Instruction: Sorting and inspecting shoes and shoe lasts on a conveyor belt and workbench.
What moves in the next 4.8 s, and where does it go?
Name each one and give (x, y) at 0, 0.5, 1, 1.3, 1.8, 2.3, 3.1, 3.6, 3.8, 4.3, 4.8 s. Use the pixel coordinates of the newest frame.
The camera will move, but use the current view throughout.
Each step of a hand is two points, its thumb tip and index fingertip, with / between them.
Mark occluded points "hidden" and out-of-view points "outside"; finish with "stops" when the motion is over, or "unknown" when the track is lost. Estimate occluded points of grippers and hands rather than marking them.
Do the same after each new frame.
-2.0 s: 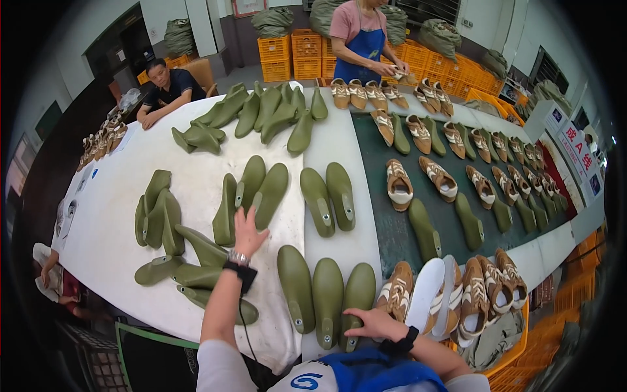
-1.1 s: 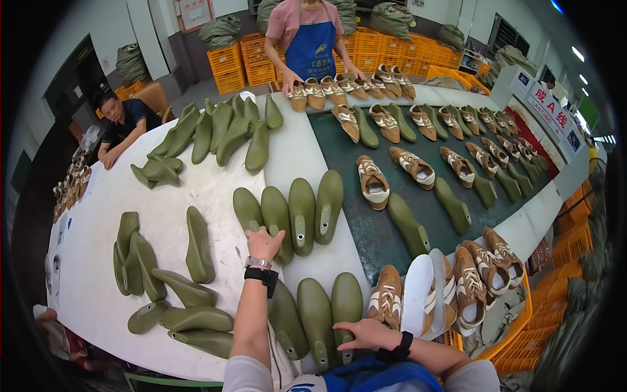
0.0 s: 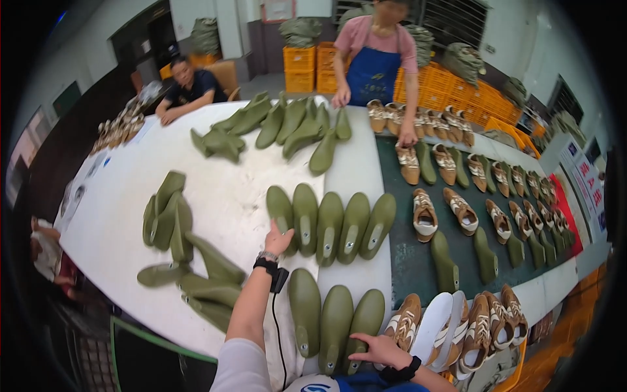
green shoe last: (211, 289) (211, 289) (224, 290) (246, 288) (257, 313) stops
green shoe last: (211, 313) (211, 313) (230, 322) (263, 313) (286, 320) stops
green shoe last: (217, 261) (217, 261) (217, 261) (217, 261) (217, 261) (242, 237) (266, 217) stops
green shoe last: (182, 230) (182, 230) (182, 230) (182, 230) (182, 230) (182, 230) (187, 224) (239, 220) stops
green shoe last: (162, 274) (162, 274) (162, 274) (162, 274) (162, 274) (162, 274) (162, 274) (162, 274) (162, 274) (202, 285) (230, 299)
left hand: (292, 231)/(271, 217) (217, 298)/(197, 284) (201, 307)/(199, 276) (238, 323)/(218, 301) (268, 329)/(251, 309) (249, 243)/(223, 225) (195, 252)/(178, 240) (247, 253)/(233, 229) (212, 246)/(193, 229) (208, 300)/(201, 284) (236, 316)/(224, 299)
right hand: (350, 359)/(353, 338) (353, 355)/(357, 334) (352, 352)/(356, 331) (353, 352)/(356, 331) (352, 352)/(357, 332) (355, 355)/(361, 335) (360, 359)/(364, 338) (357, 356)/(360, 333) (358, 357)/(360, 334) (356, 353)/(361, 333) (348, 345)/(355, 325)

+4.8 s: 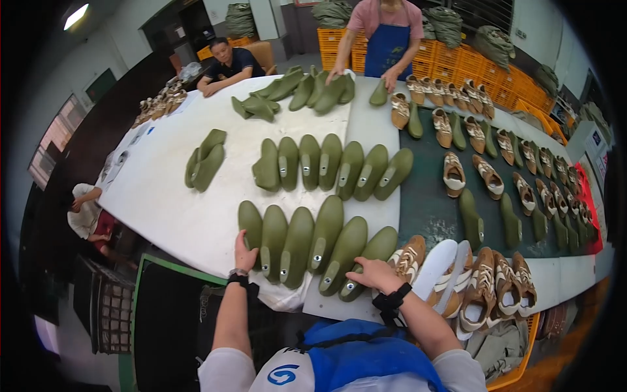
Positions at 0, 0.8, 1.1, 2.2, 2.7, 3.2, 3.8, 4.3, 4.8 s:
green shoe last: (208, 169) (206, 169) (223, 161) (255, 166) stops
green shoe last: (213, 141) (213, 141) (213, 141) (214, 161) (237, 169) stops
green shoe last: (192, 168) (192, 168) (192, 168) (192, 168) (192, 168) (203, 189) (218, 238) (230, 239) (228, 237)
green shoe last: (373, 255) (373, 255) (373, 255) (373, 255) (373, 255) (373, 255) (373, 255) (373, 255) (422, 205)
left hand: (255, 249)/(246, 233) (202, 190)/(194, 185) (226, 177)/(220, 180) (211, 146)/(208, 143) (238, 172)/(235, 169) (194, 214)/(187, 209) (233, 221)/(223, 205) (246, 232)/(242, 213) (340, 262)/(334, 241)
right hand: (349, 275)/(359, 261) (359, 281)/(370, 269) (364, 284)/(375, 271) (369, 284)/(375, 269) (370, 282)/(376, 267) (365, 286)/(376, 271) (356, 271)/(372, 252) (354, 281)/(363, 266) (429, 203)/(431, 195)

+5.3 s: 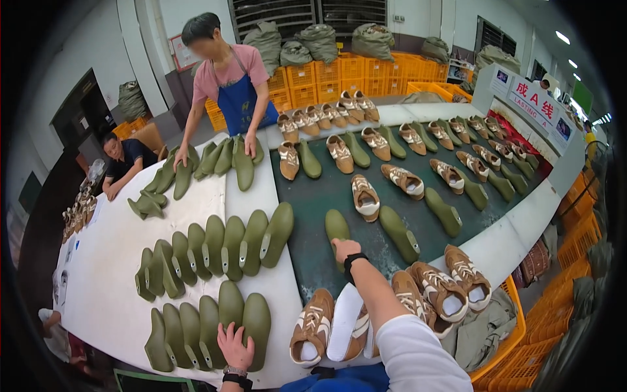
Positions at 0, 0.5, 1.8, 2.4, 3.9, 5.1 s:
brown and white sneaker: (348, 323) (348, 323) (297, 307) (284, 323) (319, 219) (336, 208)
left hand: (249, 341)/(242, 331) (252, 335)/(244, 325) (313, 349)/(302, 309) (269, 326)/(289, 318) (250, 336)/(244, 327) (248, 337)/(245, 330)
right hand: (340, 247)/(334, 243) (324, 286)/(322, 281) (303, 338)/(303, 327) (301, 339)/(301, 316) (338, 232)/(333, 225) (266, 250)/(269, 239)

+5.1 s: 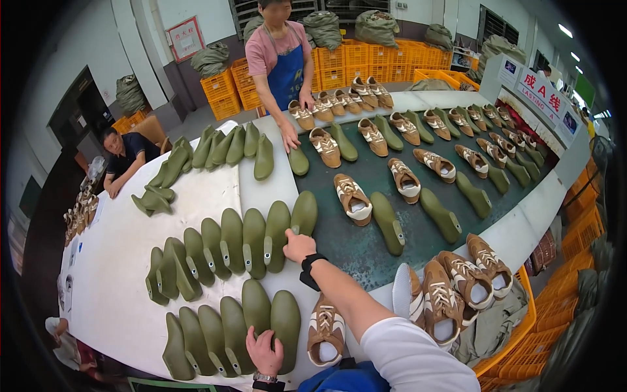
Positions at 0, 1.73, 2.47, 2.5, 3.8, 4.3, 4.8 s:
green shoe last: (303, 218) (348, 241) (348, 241) (348, 241) (348, 241) (353, 234) (368, 261)
brown and white sneaker: (326, 330) (331, 312) (328, 333) (328, 334) (317, 215) (324, 213) (324, 213)
left hand: (276, 341)/(272, 333) (313, 348)/(314, 328) (319, 341)/(318, 336) (319, 340)/(318, 336) (283, 348)/(273, 337) (283, 344)/(271, 332) (282, 342)/(270, 330)
right hand: (287, 246)/(289, 234) (357, 331)/(357, 320) (333, 364)/(331, 349) (331, 370)/(329, 355) (325, 232)/(323, 228) (358, 244)/(355, 233) (324, 306)/(319, 293)

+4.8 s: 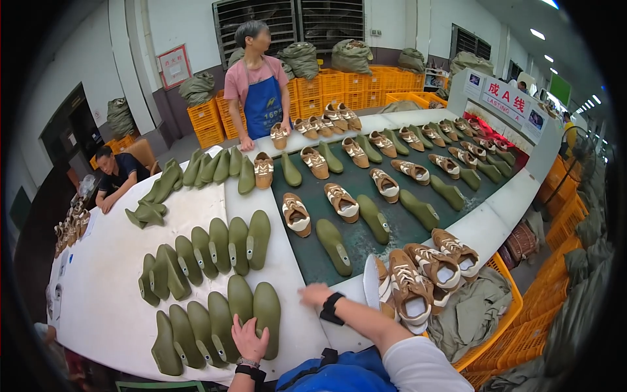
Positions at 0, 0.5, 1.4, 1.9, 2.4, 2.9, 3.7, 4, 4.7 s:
green shoe last: (266, 316) (266, 316) (266, 316) (266, 316) (266, 316) (266, 316) (266, 299) (271, 297) (297, 258)
green shoe last: (240, 300) (240, 300) (240, 300) (240, 300) (240, 300) (240, 300) (240, 300) (240, 300) (253, 309)
left hand: (266, 330)/(255, 320) (265, 329)/(254, 319) (265, 328)/(254, 319) (266, 328)/(255, 319) (265, 325)/(254, 316) (266, 326)/(257, 318) (246, 322)/(236, 311) (252, 323)/(239, 311) (265, 329)/(251, 317)
right hand: (304, 301)/(299, 290) (300, 315)/(296, 295) (303, 316)/(297, 295) (304, 316)/(298, 295) (304, 315)/(297, 294) (308, 315)/(299, 295) (280, 333)/(278, 330) (281, 330)/(280, 326) (302, 280)/(300, 274)

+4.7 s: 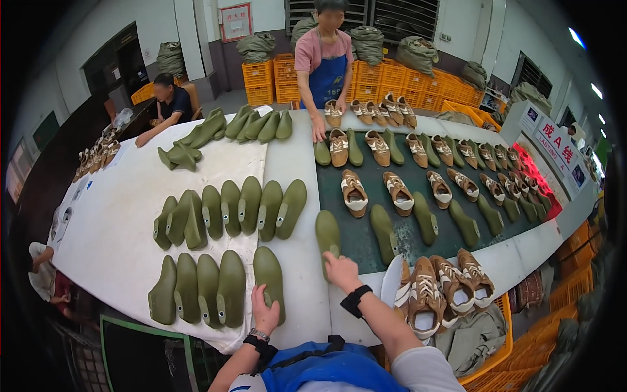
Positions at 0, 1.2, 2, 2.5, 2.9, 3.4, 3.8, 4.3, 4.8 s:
green shoe last: (209, 289) (209, 287) (263, 282) stops
green shoe last: (231, 287) (232, 287) (290, 271) stops
green shoe last: (187, 287) (187, 287) (187, 289) (229, 279) (243, 271) stops
green shoe last: (163, 292) (163, 292) (163, 289) (205, 275) (225, 279) stops
green shoe last: (328, 239) (350, 238) stops
green shoe last: (269, 279) (262, 282) (300, 278) (305, 275) (323, 282) stops
brown and white sneaker: (423, 297) (423, 297) (423, 297) (423, 297) (423, 297) (423, 297) (427, 295) (369, 292) (342, 320)
left hand: (275, 303)/(264, 286) (214, 301)/(201, 290) (159, 296)/(141, 289) (211, 294)/(204, 283) (243, 285)/(225, 270) (244, 282)/(234, 268) (251, 282)/(244, 265) (320, 282)/(314, 251) (293, 288)/(294, 291)
right hand: (328, 263)/(327, 256) (259, 309)/(258, 289) (294, 304)/(297, 285) (295, 303)/(300, 286) (300, 302)/(308, 288) (385, 309)/(391, 299) (414, 334)/(422, 326) (415, 320)/(401, 307) (399, 326)/(374, 325)

